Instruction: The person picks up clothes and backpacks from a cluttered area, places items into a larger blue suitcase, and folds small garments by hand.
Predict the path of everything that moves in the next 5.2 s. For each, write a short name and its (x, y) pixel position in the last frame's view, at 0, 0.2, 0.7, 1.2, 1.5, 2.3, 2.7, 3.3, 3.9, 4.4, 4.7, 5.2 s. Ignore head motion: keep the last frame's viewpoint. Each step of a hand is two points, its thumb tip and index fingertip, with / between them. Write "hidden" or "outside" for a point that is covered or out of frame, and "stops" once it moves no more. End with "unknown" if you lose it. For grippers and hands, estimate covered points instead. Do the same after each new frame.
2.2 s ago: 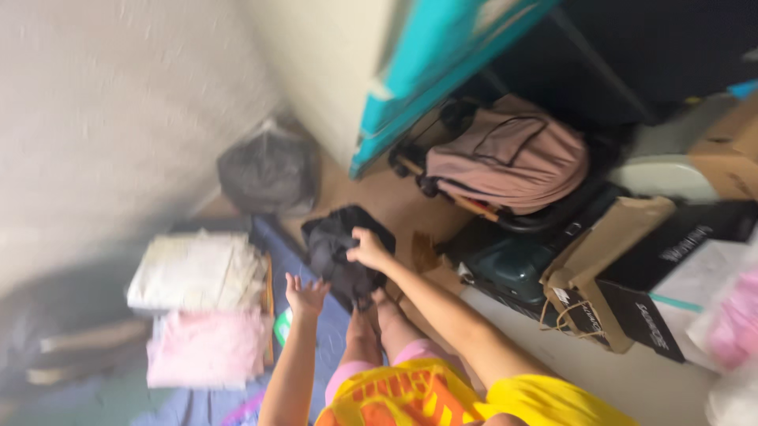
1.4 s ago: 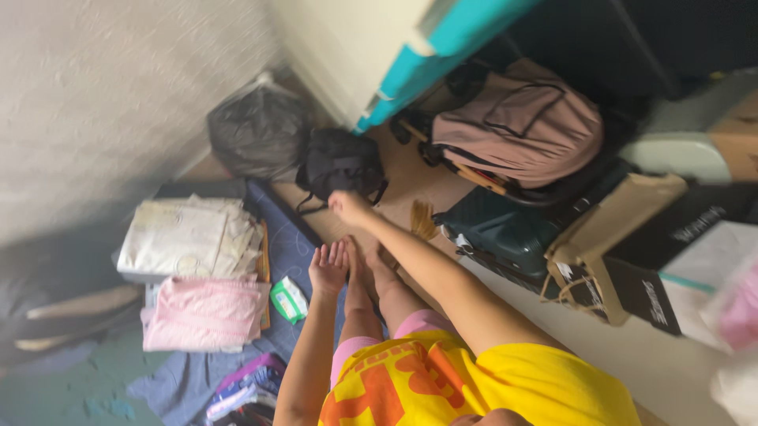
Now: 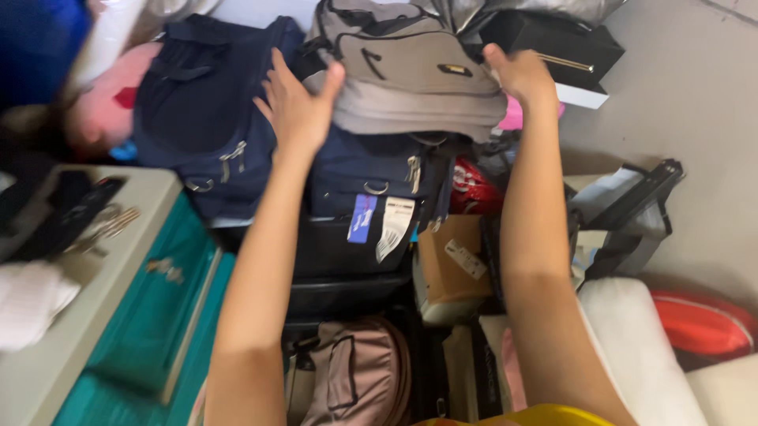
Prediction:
grey backpack with black trim: (405, 73) (405, 42) (385, 3) (271, 21) (279, 114) (350, 357) (338, 359) (353, 346) (382, 359) (389, 368) stops
left hand: (342, 72)/(277, 52) (358, 25)/(303, 29) outside outside (115, 70)/(60, 47) (281, 349)/(281, 316) (290, 354)/(282, 338) (343, 313)/(329, 306) (368, 283)/(371, 271) (373, 306)/(376, 295) (370, 312)/(373, 300) (369, 310)/(372, 300)
right hand: (487, 48)/(500, 63) (465, 33)/(485, 56) (456, 3)/(465, 14) outside (388, 124)/(436, 60) (407, 317)/(431, 334) (377, 347)/(401, 301) (361, 343)/(369, 338) (426, 348)/(445, 339) (438, 360)/(464, 351) (437, 360)/(458, 361) (435, 348)/(464, 331)

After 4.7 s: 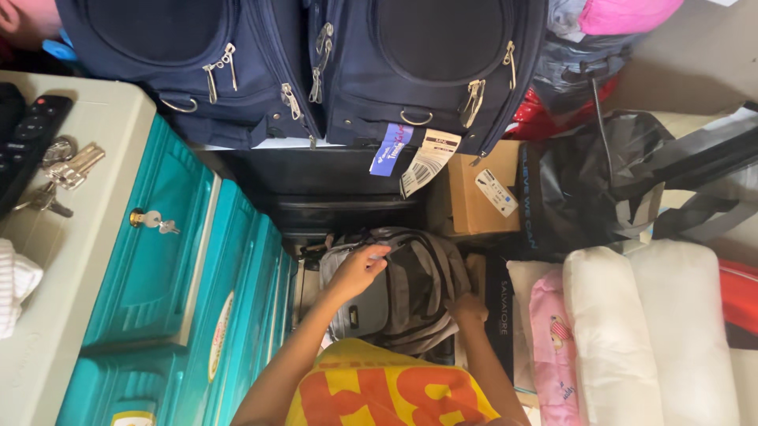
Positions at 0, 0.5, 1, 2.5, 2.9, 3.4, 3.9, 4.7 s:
navy travel bag with zip flap: (184, 59) (184, 59) (184, 59) (184, 59) (184, 59) outside outside outside
left hand: (385, 264)/(388, 250) (384, 263)/(387, 249) (377, 260)/(380, 245) (280, 206)/(285, 193) (179, 121)/(169, 97) (165, 71)/(152, 84) (123, 70)/(111, 82) (138, 73)/(81, 57)
right hand: (443, 301)/(462, 302) (442, 290)/(474, 275) (441, 197)/(440, 195) (263, 108)/(274, 81) (197, 105)/(217, 86) (155, 63)/(140, 38) (163, 50)/(140, 34) (82, 43)/(73, 26)

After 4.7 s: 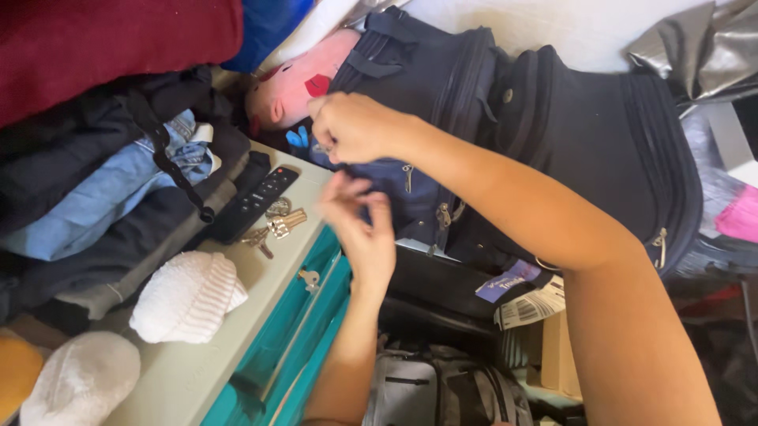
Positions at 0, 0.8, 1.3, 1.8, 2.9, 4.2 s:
navy travel bag with zip flap: (403, 106) (392, 126) (397, 114) (407, 106) (401, 111) (424, 115)
left hand: (377, 191)/(341, 172) (377, 163)/(372, 132) (427, 184)/(420, 152) (425, 177)/(423, 170) (399, 168)/(393, 194) (430, 193)/(430, 173)
right hand: (337, 156)/(339, 145) (381, 40)/(394, 23) (461, 92)/(456, 38) (421, 94)/(435, 80) (484, 62)/(485, 55) outside

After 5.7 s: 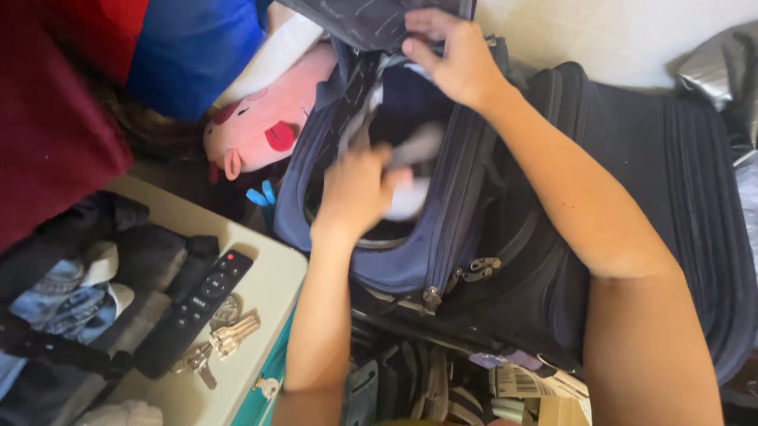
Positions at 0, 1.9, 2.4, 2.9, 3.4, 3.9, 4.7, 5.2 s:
navy travel bag with zip flap: (391, 178) (414, 207) (414, 207) (414, 207) (391, 226) (371, 190) (373, 171) (363, 172)
light grey baby hip-seat carrier: (403, 166) (436, 90) (492, 68) (391, 93) (386, 160) (372, 258) (364, 243) (378, 276)
left hand: (406, 182)/(390, 164) (431, 88)/(422, 71) unknown
right hand: (410, 49)/(409, 19) (430, 98)/(432, 89) (442, 89)/(449, 83) (414, 23)/(420, 36) (382, 91)/(375, 58) (361, 135)/(340, 88) (364, 100)/(362, 64) (328, 150)/(317, 105)

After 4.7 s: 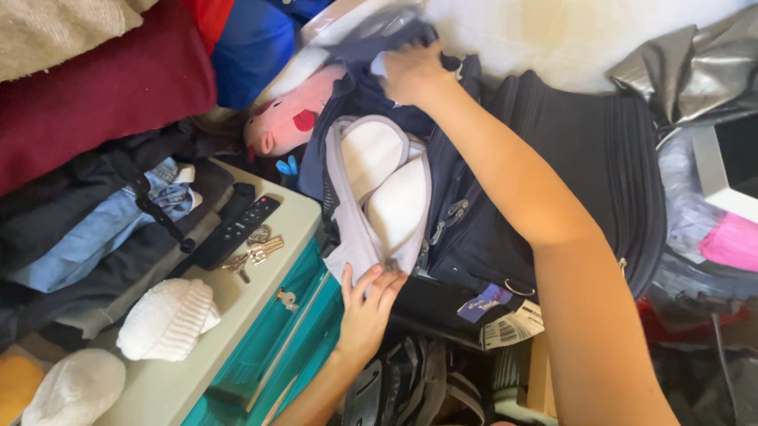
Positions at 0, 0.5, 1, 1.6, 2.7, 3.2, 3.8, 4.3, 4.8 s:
light grey baby hip-seat carrier: (377, 195) (382, 216) (374, 186) (511, 234) outside outside outside outside outside
left hand: (389, 302)/(401, 275) (399, 300)/(409, 278) (369, 285)/(330, 261) (374, 399)/(310, 288) outside/(414, 407) outside outside outside outside
right hand: (389, 90)/(391, 64) (360, 128)/(354, 94) (366, 73)/(360, 64) (494, 232)/(494, 209) outside/(509, 367) outside outside outside outside

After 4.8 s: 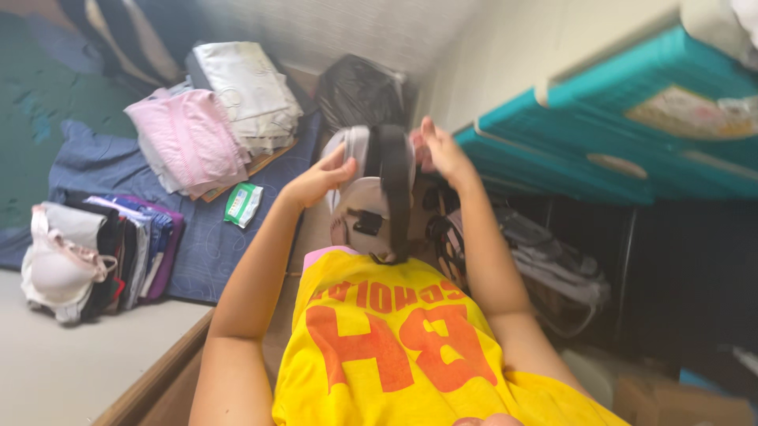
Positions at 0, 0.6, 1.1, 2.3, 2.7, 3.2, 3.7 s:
light grey baby hip-seat carrier: (373, 189) (326, 198) (239, 260) hidden hidden hidden hidden
left hand: (354, 162)/(354, 142) (324, 212)/(302, 192) (268, 248)/(235, 248) (679, 251)/(709, 235) outside unknown
right hand: (424, 118)/(411, 128) (334, 181)/(345, 185) (307, 229)/(301, 212) (700, 248)/(697, 238) outside unknown

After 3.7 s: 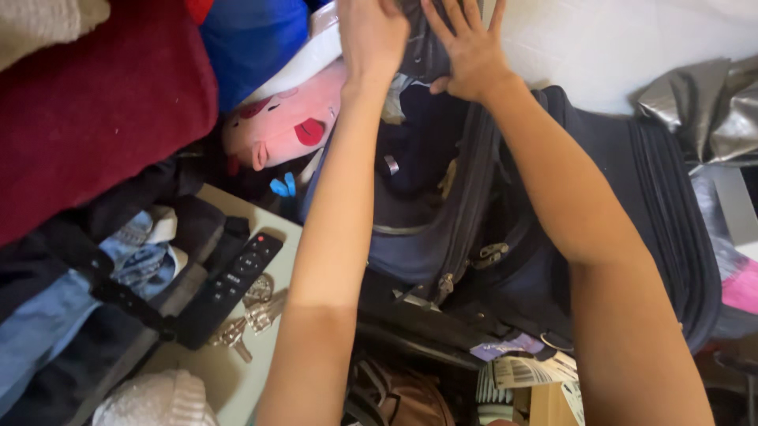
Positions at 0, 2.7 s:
navy travel bag with zip flap: (415, 178) (461, 349)
navy and white garment: (424, 133) outside
left hand: outside (626, 250)/(585, 166)
right hand: (434, 88)/outside (624, 254)/(569, 174)

